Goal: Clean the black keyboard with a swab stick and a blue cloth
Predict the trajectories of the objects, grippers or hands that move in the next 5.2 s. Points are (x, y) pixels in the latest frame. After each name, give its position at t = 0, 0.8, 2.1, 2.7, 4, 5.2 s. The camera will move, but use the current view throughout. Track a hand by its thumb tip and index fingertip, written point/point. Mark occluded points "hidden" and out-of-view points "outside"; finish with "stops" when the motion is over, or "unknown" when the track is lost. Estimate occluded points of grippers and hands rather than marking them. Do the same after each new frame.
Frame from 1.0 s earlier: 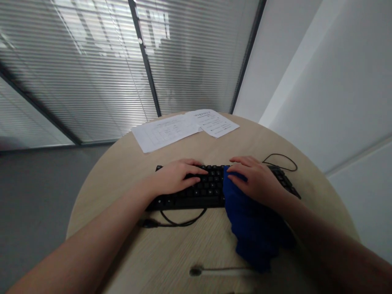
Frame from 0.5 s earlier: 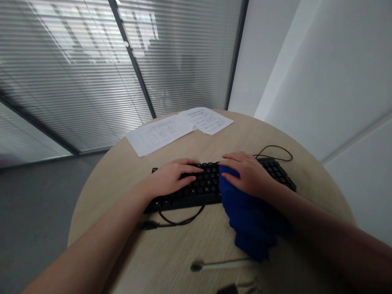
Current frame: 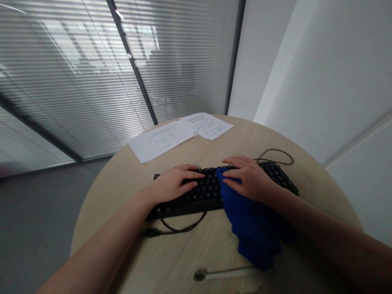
right hand: (225, 179)/(223, 178) (226, 179)/(223, 180) (234, 178)/(229, 179) (232, 178)/(228, 177) (237, 181)/(234, 177) (241, 178)/(241, 182)

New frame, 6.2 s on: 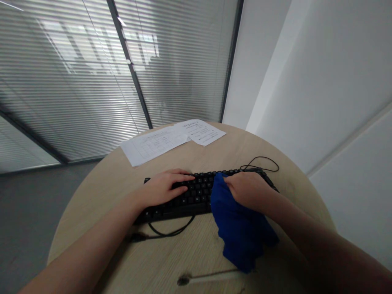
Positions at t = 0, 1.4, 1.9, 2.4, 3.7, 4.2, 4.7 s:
blue cloth: (241, 222) (271, 209) (271, 212) (272, 212) (273, 212) (286, 201) (303, 187)
left hand: (186, 187)/(197, 180) (182, 178)/(188, 172) stops
right hand: (229, 183)/(229, 187) (244, 172)/(241, 172) (238, 178)/(234, 177) stops

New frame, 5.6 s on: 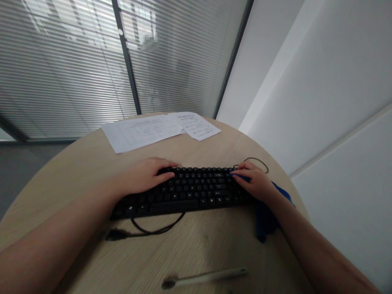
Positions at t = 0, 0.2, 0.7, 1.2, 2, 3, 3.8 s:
right hand: (235, 177)/(231, 176) (236, 176)/(232, 176) (236, 178)/(232, 178) (236, 175)/(232, 175) (241, 173)/(237, 174) (247, 172)/(244, 173) (244, 172)/(240, 162)

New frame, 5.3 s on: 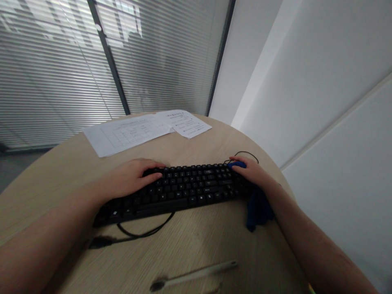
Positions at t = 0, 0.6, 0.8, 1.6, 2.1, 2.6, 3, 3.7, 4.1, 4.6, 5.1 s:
right hand: (233, 167)/(229, 159) (236, 171)/(235, 171) (234, 168)/(234, 169) (245, 165)/(244, 165) (238, 167)/(238, 168) (239, 168)/(240, 169) (238, 168)/(239, 169) (245, 168)/(245, 170) (241, 166)/(241, 167) stops

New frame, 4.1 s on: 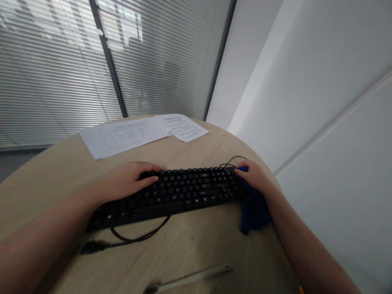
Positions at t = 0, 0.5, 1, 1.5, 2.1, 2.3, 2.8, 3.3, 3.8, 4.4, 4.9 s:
left hand: (159, 178)/(166, 172) (160, 178)/(166, 172) (159, 178)/(166, 172) (158, 179)/(166, 173) (159, 178)/(165, 173) (159, 178)/(165, 173) (158, 178)/(165, 173) (159, 178)/(165, 173) (159, 179)/(166, 174) (160, 178)/(166, 173) (147, 171)/(152, 166)
right hand: (237, 170)/(237, 172) (237, 170)/(238, 171) (238, 170)/(238, 172) (237, 170)/(238, 172) (243, 171)/(243, 172) (241, 171)/(241, 172) (242, 170)/(242, 172) (243, 171)/(243, 173) (229, 167)/(229, 168) (239, 167)/(240, 168) (249, 158)/(250, 159)

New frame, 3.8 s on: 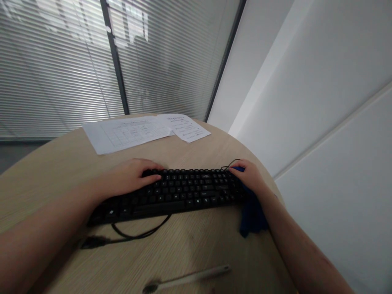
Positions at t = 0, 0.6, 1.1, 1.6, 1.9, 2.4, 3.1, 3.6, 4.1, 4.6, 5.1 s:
blue cloth: (252, 208) (257, 206) (257, 202) (256, 208) (256, 206) (182, 211) (170, 211) stops
left hand: (162, 177)/(168, 172) (162, 177)/(167, 171) (150, 169)/(155, 164) (128, 169)/(127, 171) (121, 177)/(118, 183) (118, 183)/(125, 180) (117, 185)/(125, 181) stops
right hand: (230, 169)/(230, 170) (240, 169)/(240, 171) (250, 161)/(250, 162) (238, 171)/(239, 169) (242, 168)/(244, 168) (143, 162)/(142, 161) (120, 194)/(117, 194) (120, 195)/(112, 197) (119, 197)/(108, 199) (119, 195)/(112, 199) (122, 192)/(118, 197)

